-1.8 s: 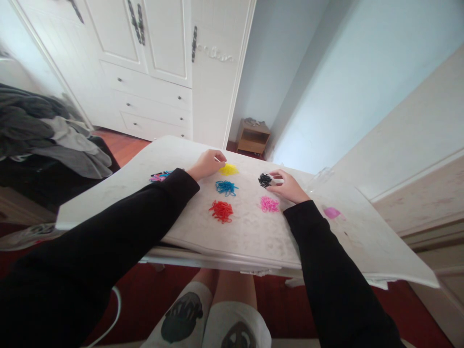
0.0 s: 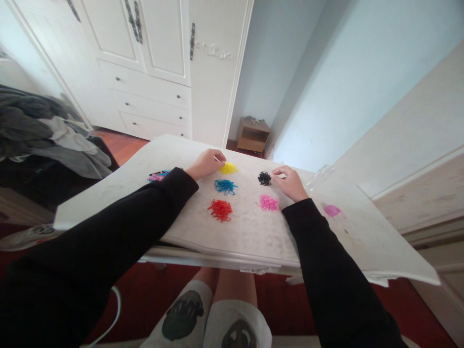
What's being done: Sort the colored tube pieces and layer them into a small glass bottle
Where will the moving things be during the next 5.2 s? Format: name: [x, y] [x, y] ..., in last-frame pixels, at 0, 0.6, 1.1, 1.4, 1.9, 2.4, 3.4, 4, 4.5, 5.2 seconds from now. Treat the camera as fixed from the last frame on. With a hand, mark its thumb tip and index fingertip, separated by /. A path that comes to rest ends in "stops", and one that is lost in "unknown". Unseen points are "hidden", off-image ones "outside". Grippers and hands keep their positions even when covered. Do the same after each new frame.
small bunch of colored tube pieces: hidden hidden hidden hidden hidden hidden [162, 172] [166, 166] [207, 166] [245, 168]
left hand: [222, 164]/[224, 164] [222, 164]/[225, 164] [222, 164]/[225, 164] [222, 162]/[225, 161] [176, 160]/[174, 161] [169, 177]/[167, 175] [166, 177]/[164, 175] [171, 170]/[163, 170] [210, 170]/[205, 170] [242, 169]/[243, 171]
right hand: [271, 175]/[272, 177] [272, 175]/[270, 177] [274, 176]/[271, 177] [276, 176]/[272, 177] [276, 177]/[272, 177] [274, 178]/[271, 179] [273, 179]/[270, 180] [272, 179]/[270, 181] [272, 178]/[270, 179] [258, 179]/[254, 172]

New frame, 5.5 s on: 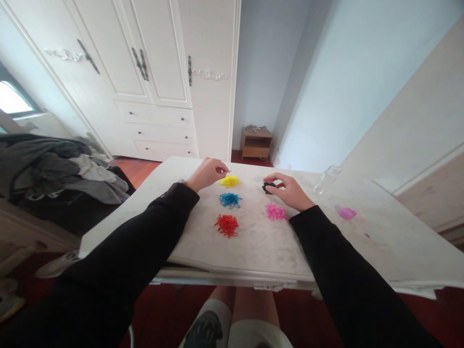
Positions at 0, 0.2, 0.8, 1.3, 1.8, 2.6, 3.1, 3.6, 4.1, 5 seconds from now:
small bunch of colored tube pieces: [228, 172] [227, 172] [231, 174] [248, 184] [248, 186] hidden hidden hidden hidden hidden
pink tube piece: hidden hidden hidden hidden hidden [248, 187] [248, 186] [249, 186] [250, 187] [273, 201]
left hand: [225, 172]/[229, 173] [223, 173]/[229, 173] [228, 174]/[233, 171] [244, 184]/[249, 180] [246, 187]/[250, 182] [246, 186]/[246, 188] stops
right hand: [267, 187]/[264, 182] [267, 188]/[264, 184] [267, 188]/[265, 186] [262, 196]/[255, 189] [261, 200]/[250, 188] [276, 179]/[274, 181] [275, 183]/[272, 184] [261, 198]/[252, 192] [260, 201]/[250, 192] [267, 184]/[275, 200]

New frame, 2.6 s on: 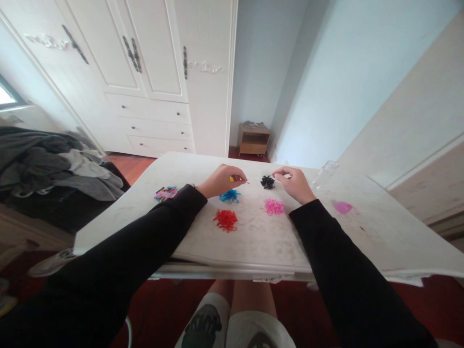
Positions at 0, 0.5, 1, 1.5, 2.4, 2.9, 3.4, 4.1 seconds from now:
pink tube piece: [246, 182] [246, 181] [248, 182] [249, 182] [271, 196] hidden hidden hidden
left hand: [244, 181]/[245, 184] [245, 181]/[246, 182] [245, 183]/[248, 182] [245, 183]/[248, 182] [245, 185]/[248, 183] [245, 183]/[247, 183] [233, 186]/[238, 191] [184, 143]/[189, 142]
right hand: [275, 174]/[272, 177] [274, 178]/[271, 179] [260, 193]/[251, 187] [259, 196]/[249, 187] [266, 179]/[273, 195] [263, 186]/[275, 201] [264, 183]/[274, 197] [266, 180]/[276, 195]

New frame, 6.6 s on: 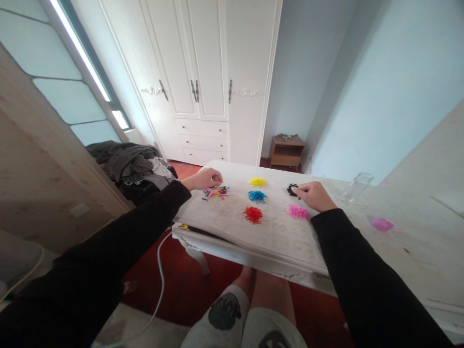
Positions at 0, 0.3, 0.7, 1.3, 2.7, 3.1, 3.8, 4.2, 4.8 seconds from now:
small bunch of colored tube pieces: [220, 184] [224, 185] [223, 181] [223, 179] [280, 186] [268, 190] [267, 190] [265, 190] [271, 191]
left hand: [218, 184]/[220, 185] [220, 188]/[223, 186] [219, 183]/[223, 182] [223, 181]/[225, 180] [281, 187]/[277, 181] [269, 192]/[270, 186] [266, 193]/[269, 187] [266, 193]/[269, 186] [272, 195]/[272, 186]
right hand: [293, 189]/[302, 201] [292, 189]/[302, 201] [292, 189]/[302, 201] [292, 189]/[301, 201] [280, 189]/[284, 193] [286, 187]/[290, 194] [287, 188]/[291, 195] [287, 189]/[291, 196] [282, 194]/[285, 197]

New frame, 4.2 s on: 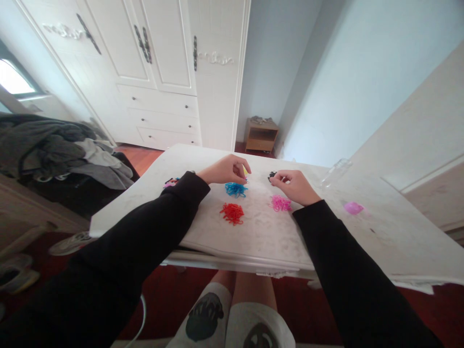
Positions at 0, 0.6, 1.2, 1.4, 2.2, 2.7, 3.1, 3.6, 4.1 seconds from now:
small bunch of colored tube pieces: [246, 182] [253, 184] [253, 180] [253, 181] [252, 181] [254, 181] [254, 181] [255, 180] [254, 177]
black tube piece: hidden hidden [255, 180] [256, 181] [267, 174] hidden hidden hidden hidden
left hand: [247, 186]/[250, 176] [254, 189]/[254, 177] [256, 186]/[254, 174] [256, 186]/[254, 174] [256, 187]/[255, 175] [257, 187]/[254, 179] [257, 186]/[257, 177] [258, 188]/[259, 176] [257, 185]/[255, 176]
right hand: [271, 179]/[274, 187] [266, 186]/[268, 189] [256, 205]/[253, 208] [258, 197]/[257, 200] [272, 175]/[271, 181] [283, 173]/[281, 177] [276, 173]/[274, 176] [265, 190]/[255, 183] [267, 184]/[260, 176]

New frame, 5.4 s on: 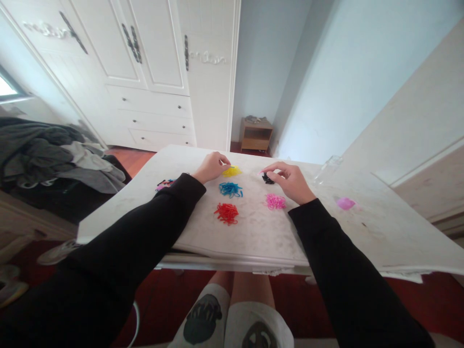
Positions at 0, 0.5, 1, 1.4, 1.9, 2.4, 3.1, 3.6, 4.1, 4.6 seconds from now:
pink tube piece: [263, 172] [262, 173] [262, 173] [261, 174] [261, 175] [261, 175] [261, 177] [265, 187] hidden hidden
blue tube piece: hidden hidden [231, 166] [232, 166] [233, 165] [232, 165] [242, 179] [238, 183] hidden hidden
left hand: [229, 166]/[229, 167] [228, 166]/[229, 167] [228, 167]/[228, 168] [227, 165]/[229, 167] [227, 165]/[230, 167] [227, 164]/[229, 166] [239, 179]/[241, 175] [236, 183]/[240, 184] [239, 184]/[239, 185] [243, 196]/[249, 198]
right hand: [266, 172]/[263, 174] [266, 173]/[263, 175] [266, 173]/[262, 176] [265, 174]/[262, 177] [265, 175]/[263, 178] [265, 175]/[263, 178] [265, 174]/[264, 180] [263, 174]/[267, 187] [260, 176]/[274, 196] [261, 175]/[269, 191]

